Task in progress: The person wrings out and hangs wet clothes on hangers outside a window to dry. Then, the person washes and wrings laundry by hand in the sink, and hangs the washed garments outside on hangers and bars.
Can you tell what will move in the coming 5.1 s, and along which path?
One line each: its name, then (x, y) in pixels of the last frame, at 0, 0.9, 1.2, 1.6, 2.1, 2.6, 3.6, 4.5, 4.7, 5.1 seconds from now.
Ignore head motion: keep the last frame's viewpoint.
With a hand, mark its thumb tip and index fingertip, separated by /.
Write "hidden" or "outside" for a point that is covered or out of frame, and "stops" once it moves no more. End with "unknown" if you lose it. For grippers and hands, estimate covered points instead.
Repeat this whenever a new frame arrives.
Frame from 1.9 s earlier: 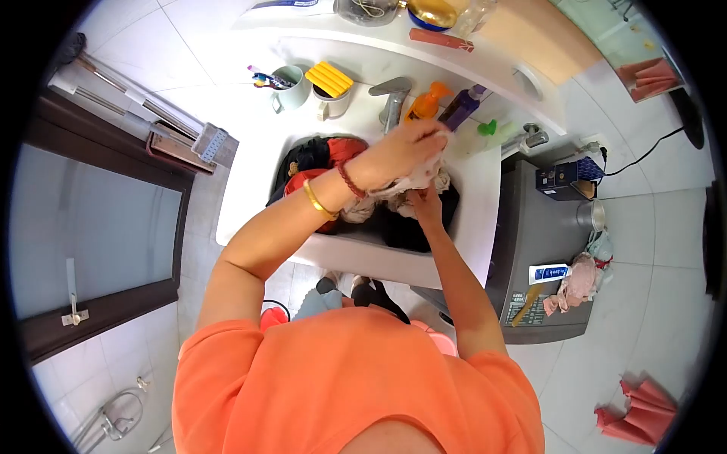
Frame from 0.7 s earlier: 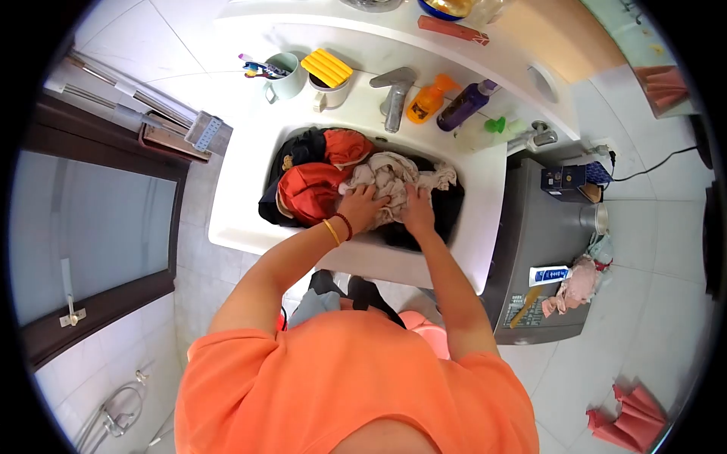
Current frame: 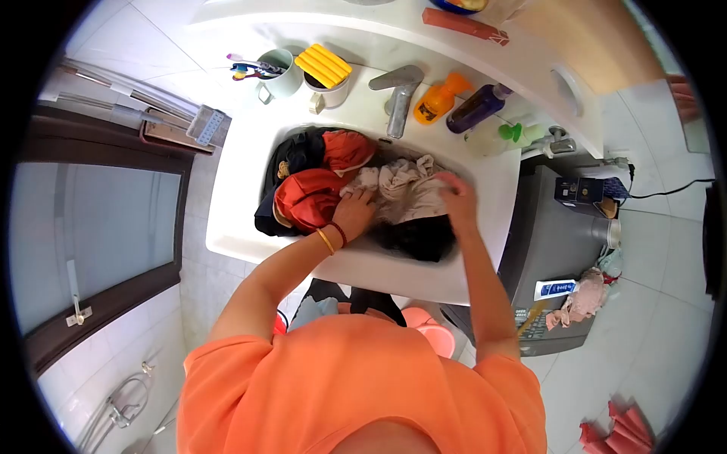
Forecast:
pale pink floral pants: (400, 188) (389, 193) (396, 196) (399, 203) (386, 188) (384, 189) (389, 207) (401, 192) (404, 188) (394, 191)
left hand: (370, 216)/(377, 202) (441, 239)/(435, 224) (425, 175)/(415, 181) (411, 158)/(404, 147) (423, 229)/(420, 210) (411, 205)/(402, 195) (424, 250)/(435, 232) (384, 195)/(382, 180) (378, 188)/(377, 175) (413, 224)/(413, 220)
right hand: (442, 193)/(440, 178) (439, 194)/(424, 183) (419, 182)/(398, 176) (425, 185)/(415, 183) (428, 205)/(393, 215) (402, 199)/(391, 193) (412, 192)/(383, 196) (432, 190)/(441, 177) (410, 184)/(420, 177) (411, 171)/(400, 168)

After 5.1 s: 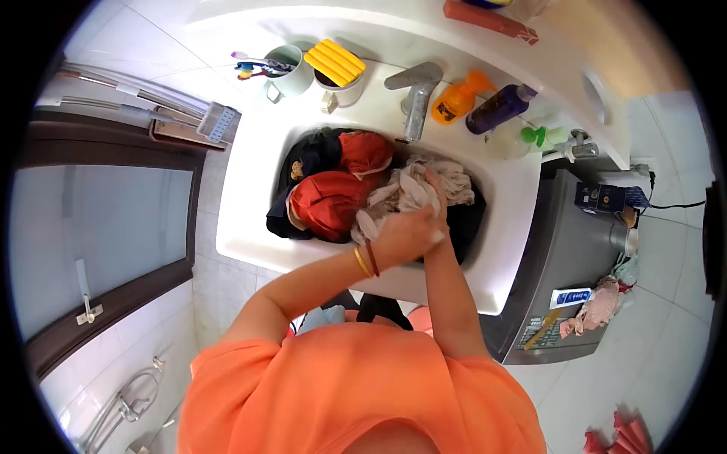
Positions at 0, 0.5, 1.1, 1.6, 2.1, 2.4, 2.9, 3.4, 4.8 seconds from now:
pale pink floral pants: (411, 195) (408, 196) (413, 193) (400, 203) (410, 220) (401, 196) (405, 210) (405, 200) (406, 206)
left hand: (431, 232)/(430, 227) (426, 228)/(417, 224) (403, 218)/(405, 200) (433, 243)/(426, 235) (388, 209)/(401, 211) (396, 189)/(390, 166) (436, 232)/(427, 221) (409, 168)/(392, 168) (411, 180)/(395, 176)
right hand: (429, 174)/(418, 170) (420, 193)/(416, 184) (377, 225)/(385, 205) (428, 199)/(412, 189) (421, 202)/(422, 187) (400, 220)/(400, 204) (424, 195)/(411, 193) (449, 179)/(437, 176) (444, 177)/(450, 176)

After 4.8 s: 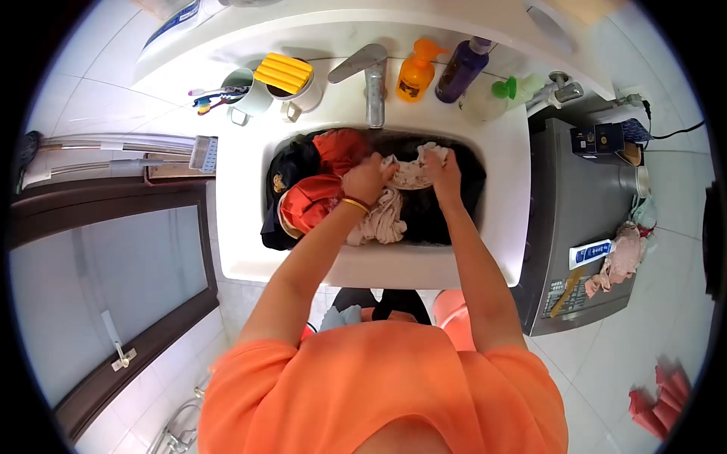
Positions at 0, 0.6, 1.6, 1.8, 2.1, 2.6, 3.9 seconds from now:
pale pink floral pants: (393, 193) (385, 191) (397, 197) (391, 189) (388, 194) (383, 193) (392, 214)
left hand: (392, 166)/(376, 166) (388, 134)/(389, 137) (406, 222)/(406, 128) (379, 195)/(377, 166) (389, 226)/(391, 182) (392, 210)/(394, 176) (416, 275)/(436, 231)
right hand: (424, 155)/(432, 152) (382, 208)/(395, 177) (443, 185)/(428, 107) (417, 179)/(421, 148) (410, 205)/(413, 182) (414, 191)/(409, 172) (443, 218)/(407, 224)

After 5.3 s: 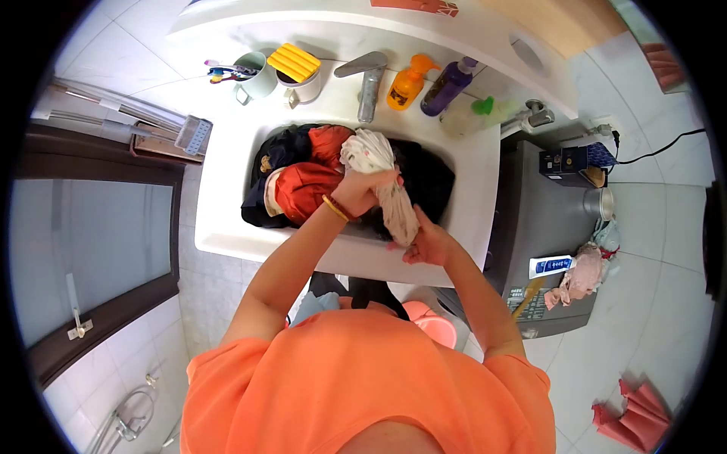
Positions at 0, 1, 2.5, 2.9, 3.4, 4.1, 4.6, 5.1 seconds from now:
pale pink floral pants: (378, 176) (393, 173) (384, 238) (393, 243) (374, 233) (406, 253) (411, 275) (384, 262)
left hand: (393, 174)/(395, 167) (418, 185)/(409, 192) (373, 289)/(382, 245) (357, 220)/(382, 233) (379, 194)/(377, 192) (388, 219)/(374, 216) (335, 186)/(355, 194) (381, 167)/(379, 158)
right hand: (416, 205)/(390, 225) (348, 249)/(365, 241) (414, 214)/(380, 204) (405, 234)/(371, 225) (370, 240)/(358, 250) (395, 203)/(375, 212) (414, 214)/(380, 219) (370, 224)/(348, 227)

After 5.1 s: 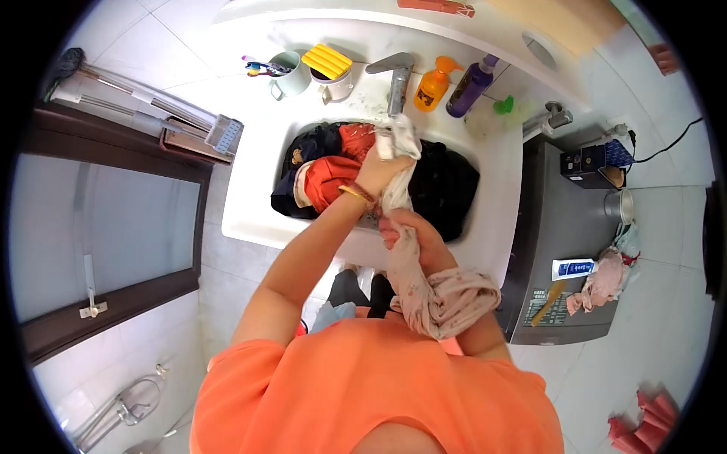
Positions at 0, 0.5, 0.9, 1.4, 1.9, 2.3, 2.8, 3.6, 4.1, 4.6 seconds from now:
pale pink floral pants: (410, 250) (410, 238) (419, 234) (419, 233) (420, 202) (406, 208) (391, 239) (393, 201) (372, 233) (367, 238)
left hand: (409, 158)/(407, 150) (407, 172)/(391, 133) (394, 164)/(409, 177) (404, 159)/(410, 166) (392, 134)/(447, 139) (421, 172)/(419, 161) (415, 193)/(410, 185) (417, 147)/(408, 158) (392, 138)/(384, 146) (368, 138)/(363, 149)
right hand: (398, 210)/(376, 214) (378, 221)/(374, 210) (402, 218)/(391, 209) (422, 189)/(415, 184) (434, 202)/(399, 188) (389, 202)/(379, 190) (372, 208)/(362, 200) (378, 197)/(369, 181) (360, 173)/(384, 176) (346, 186)/(371, 183)

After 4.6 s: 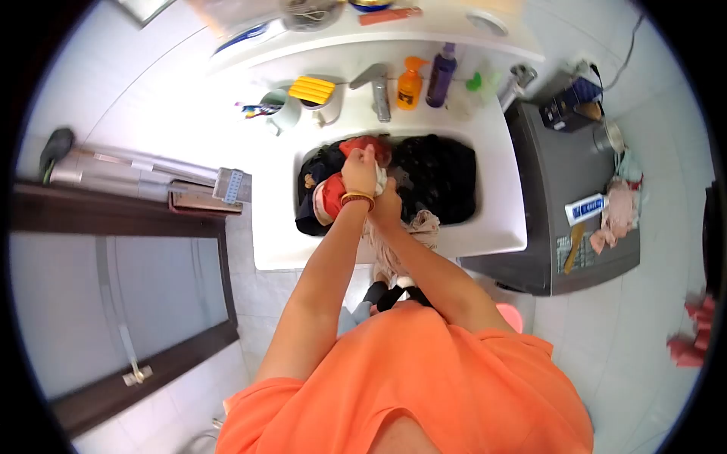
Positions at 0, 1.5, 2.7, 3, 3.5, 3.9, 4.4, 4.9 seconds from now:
pale pink floral pants: (393, 233) outside outside outside outside stops
left hand: (369, 145)/(366, 156) outside outside outside outside outside outside outside
right hand: (362, 192)/(382, 183) (259, 452)/(259, 449) outside outside outside outside outside outside

